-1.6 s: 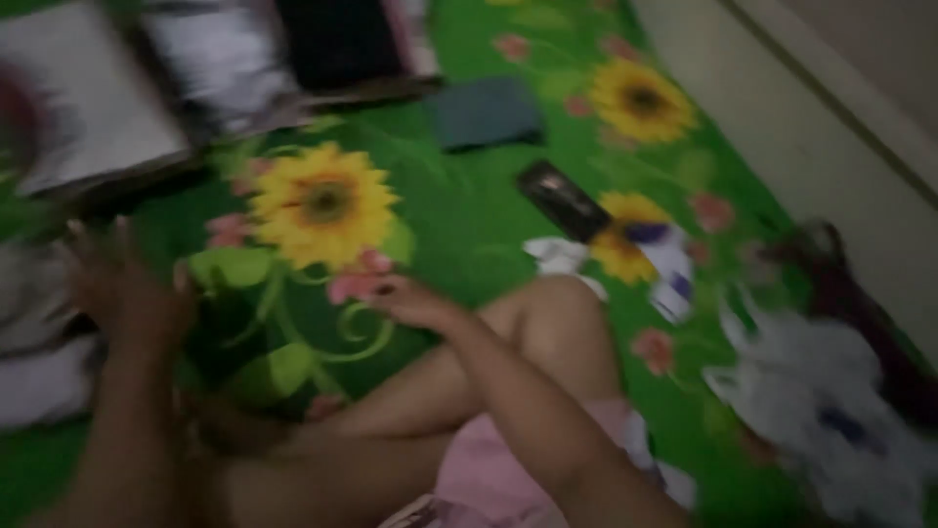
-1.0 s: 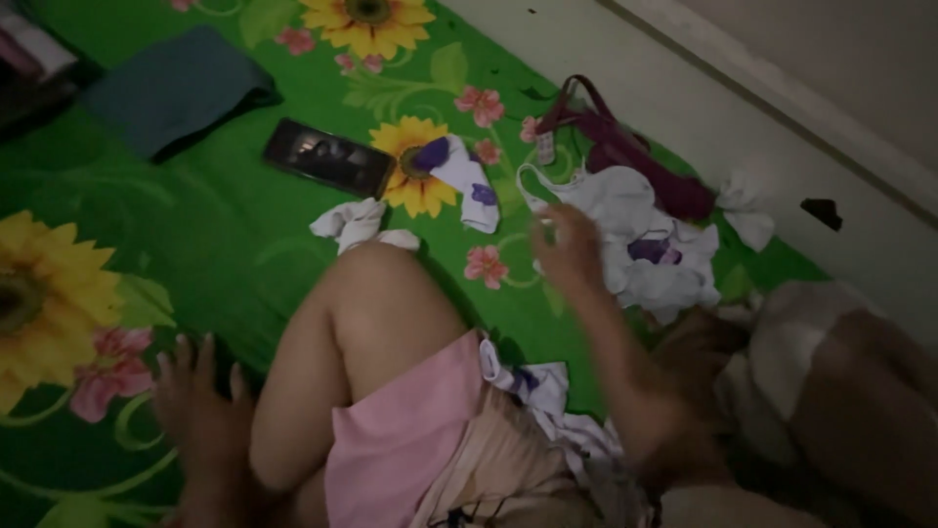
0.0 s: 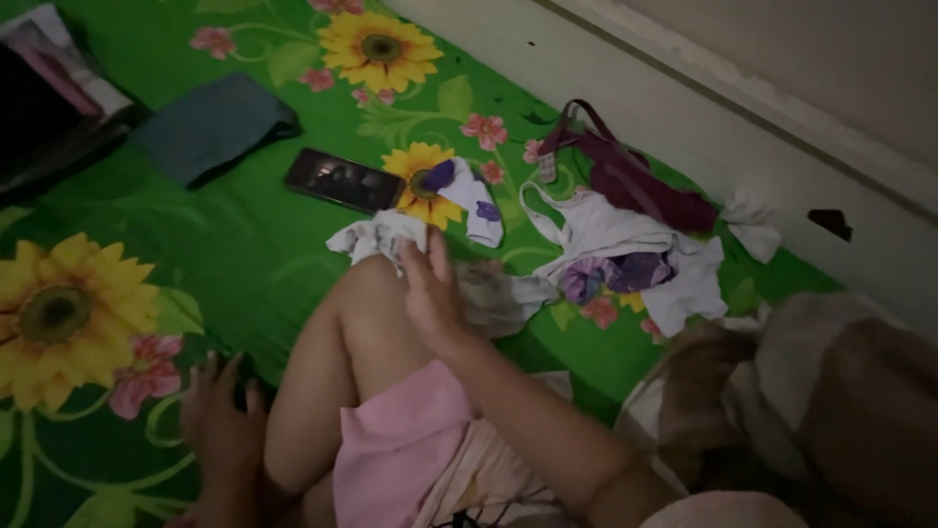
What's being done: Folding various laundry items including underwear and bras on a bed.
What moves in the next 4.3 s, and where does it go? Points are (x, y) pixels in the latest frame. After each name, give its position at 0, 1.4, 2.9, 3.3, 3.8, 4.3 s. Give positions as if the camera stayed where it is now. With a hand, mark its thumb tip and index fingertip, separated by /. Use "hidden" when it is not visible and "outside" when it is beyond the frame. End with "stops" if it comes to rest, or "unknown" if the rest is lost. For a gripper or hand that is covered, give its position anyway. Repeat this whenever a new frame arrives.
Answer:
white tank top: (623, 235) (472, 165) (115, 491) (128, 485) (107, 488) (130, 461)
purple satin underwear: (616, 274) (515, 279) (410, 277) stops
pale grey-blue garment: (487, 293) hidden (431, 334) stops
left hand: (250, 390)/(233, 357) (222, 393)/(216, 375) (8, 496)/outside (47, 505)/outside (19, 527)/outside outside
right hand: (409, 243)/(414, 223) outside (181, 429)/(213, 424) (78, 418)/(43, 408) (76, 387)/(86, 368) (167, 291)/(220, 287)

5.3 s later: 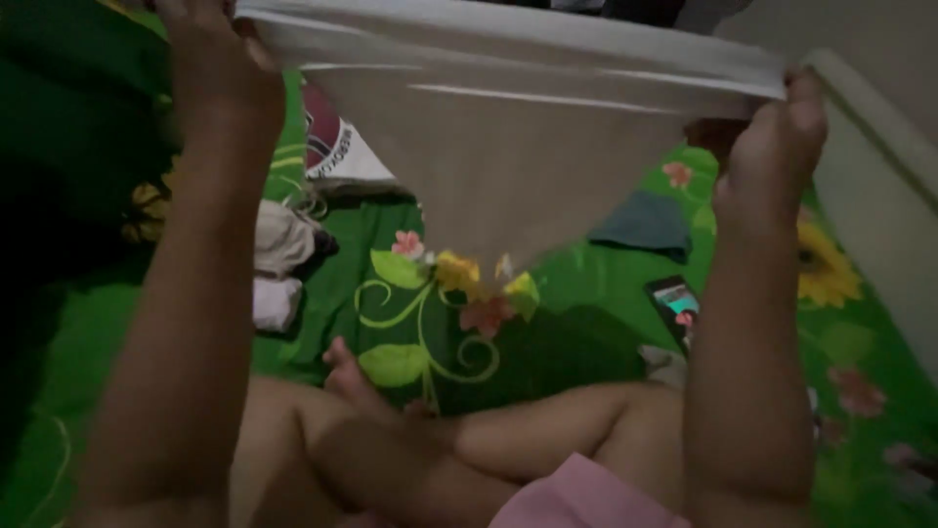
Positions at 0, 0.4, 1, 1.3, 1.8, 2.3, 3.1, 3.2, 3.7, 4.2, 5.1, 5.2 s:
white tank top: (506, 125) (500, 239) (495, 200) (530, 56) (484, 301) (481, 410) (480, 347) (478, 344) (479, 322) (499, 275) (489, 305) (484, 326)
left hand: (243, 42)/(240, 2) (214, 224)/(240, 183) outside outside (348, 378)/(350, 385) (285, 503)/(277, 497) (407, 410)/(414, 374) (404, 408)/(379, 363) (389, 337)/(386, 331) (309, 187)/(317, 174) (305, 212)/(301, 207) (339, 230)/(335, 226)
right hand: (762, 102)/(751, 59) (800, 216)/(785, 217) (774, 73)/(755, 83) (829, 66)/(820, 50) (634, 387)/(619, 378) (715, 491)/(709, 480) (545, 405)/(561, 373) (542, 399)/(562, 383) (581, 340)/(584, 336) (730, 225)/(747, 196) (686, 236)/(711, 226) (642, 254)/(657, 243)

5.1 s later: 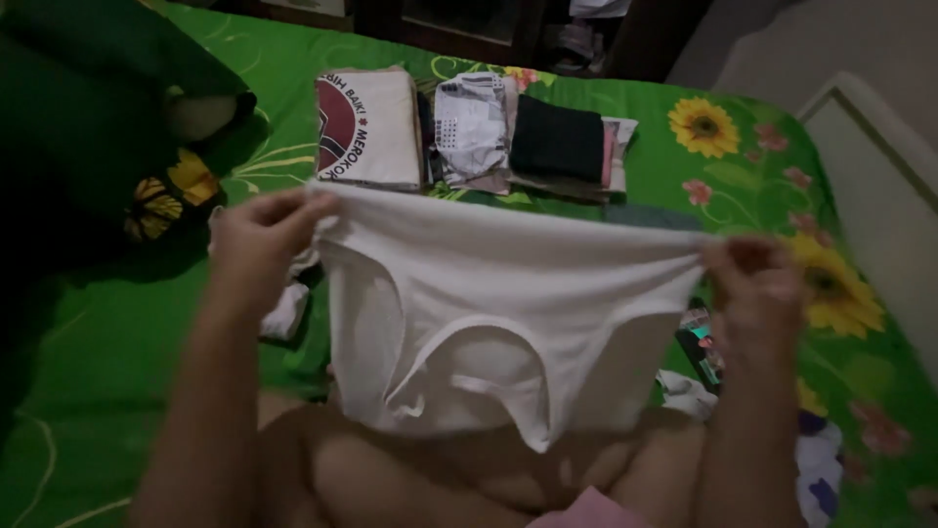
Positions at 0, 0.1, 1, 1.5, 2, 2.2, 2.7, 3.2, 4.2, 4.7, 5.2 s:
white tank top: (506, 308) (496, 329) (470, 352) (471, 362) (496, 344) (486, 332) (490, 330) (445, 328) (442, 333) (496, 300) (485, 319)
left hand: (327, 203)/(322, 198) (357, 224)/(353, 220) (353, 361)/(343, 357) (403, 320)/(366, 317) (401, 323)/(389, 320) (392, 298)/(378, 286) (422, 337)/(402, 334) (398, 339)/(400, 349) (418, 343)/(415, 349) (463, 308)/(459, 283) (507, 314)/(503, 281)
right hand: (708, 250)/(734, 242) (659, 266)/(674, 256) (587, 381)/(572, 364) (553, 368)/(571, 356) (597, 332)/(606, 312) (586, 327)/(607, 311) (567, 328)/(567, 328) (404, 382)/(414, 333) (466, 333)/(504, 323) (533, 310)/(548, 300) (517, 312)/(520, 288)

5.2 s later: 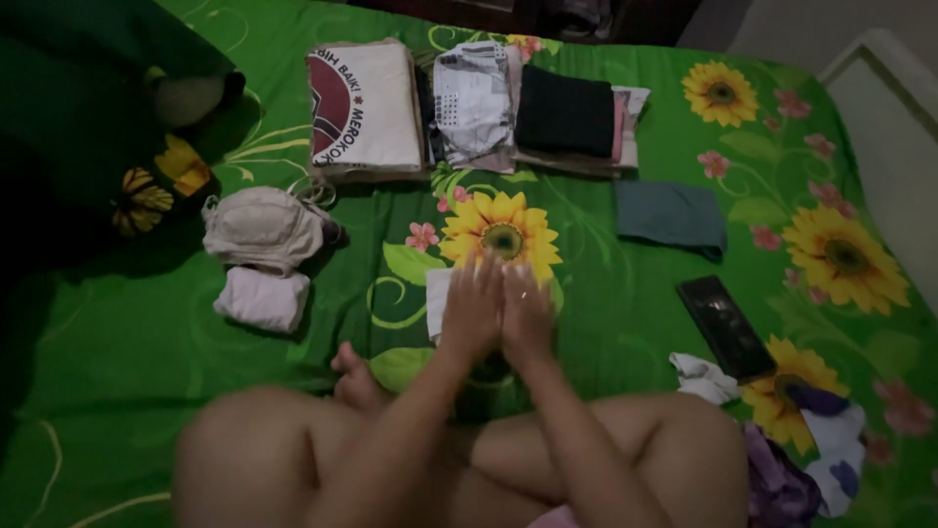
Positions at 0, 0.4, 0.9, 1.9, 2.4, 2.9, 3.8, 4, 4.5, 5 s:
white tank top: (476, 302) (482, 300) (480, 304) (483, 301) (501, 290) (623, 207) (661, 190) stops
maroon bra: hidden hidden hidden hidden hidden hidden outside outside outside (750, 259)
left hand: (499, 294)/(494, 260) (492, 306)/(488, 272) (453, 297)/(427, 267) (466, 310)/(429, 305) (485, 284)/(495, 281) (492, 291)/(485, 287) (537, 350)/(538, 304) (532, 345)/(532, 309) (532, 358)/(534, 318) (470, 311)/(462, 308)
right hand: (509, 291)/(511, 266) (493, 306)/(498, 272) (516, 300)/(532, 270) (510, 313)/(531, 308) (580, 300)/(520, 290) (640, 208)/(632, 201) (604, 338)/(612, 320) (794, 410)/(813, 394) outside (756, 236)/(767, 215)

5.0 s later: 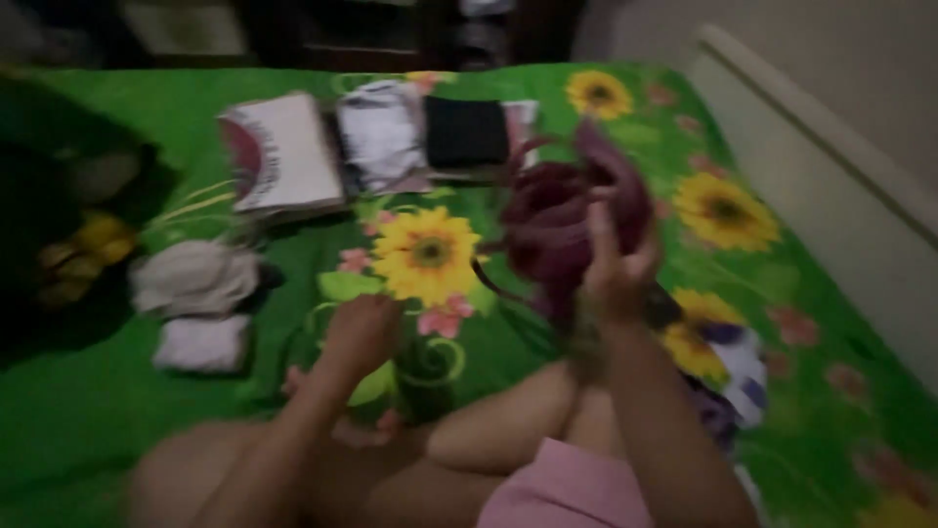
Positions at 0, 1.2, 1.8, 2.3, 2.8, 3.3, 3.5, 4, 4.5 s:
maroon bra: (572, 220) (457, 309) (421, 293) (441, 298) (409, 272) (404, 257) (404, 262) (438, 281) (390, 291)
left hand: (398, 321)/(391, 320) (392, 317)/(402, 305) (419, 350)/(422, 303) (413, 375)/(435, 361) (273, 289)/(285, 289) (293, 280)/(252, 248) (308, 310)/(272, 289) (322, 318)/(319, 333) (313, 348)/(302, 357)
right hand: (600, 209)/(608, 191) (561, 255)/(540, 271) (532, 241)/(518, 243) (567, 230)/(546, 214) (611, 233)/(600, 215) (591, 263)/(583, 254) (594, 259)/(584, 258) (673, 275)/(658, 253) (450, 291)/(435, 291)

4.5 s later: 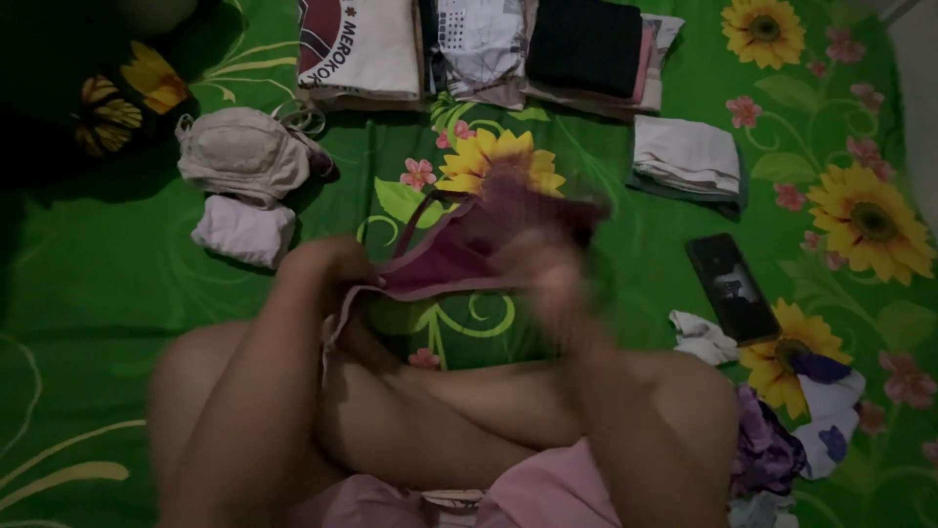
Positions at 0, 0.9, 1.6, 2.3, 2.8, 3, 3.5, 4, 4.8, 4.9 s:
maroon bra: (476, 246) (473, 254) (483, 252) (445, 254) (451, 244) (451, 228) (387, 192) (490, 263) stops
left hand: (372, 279)/(358, 284) (466, 277)/(469, 265) (476, 260)/(475, 248) (417, 162)/(446, 182) (432, 178)/(435, 175) (427, 164)/(438, 164) (339, 161)/(305, 130) (457, 241)/(462, 224) (408, 324)/(398, 293) (402, 315)/(387, 283)
right hand: (542, 255)/(522, 251) (510, 241)/(520, 221) (515, 246)/(533, 240) (481, 278)/(462, 256) (488, 270)/(493, 231) (483, 261)/(501, 241) (430, 322)/(458, 250) (568, 263)/(564, 255) (435, 330)/(428, 294) (434, 328)/(427, 298)

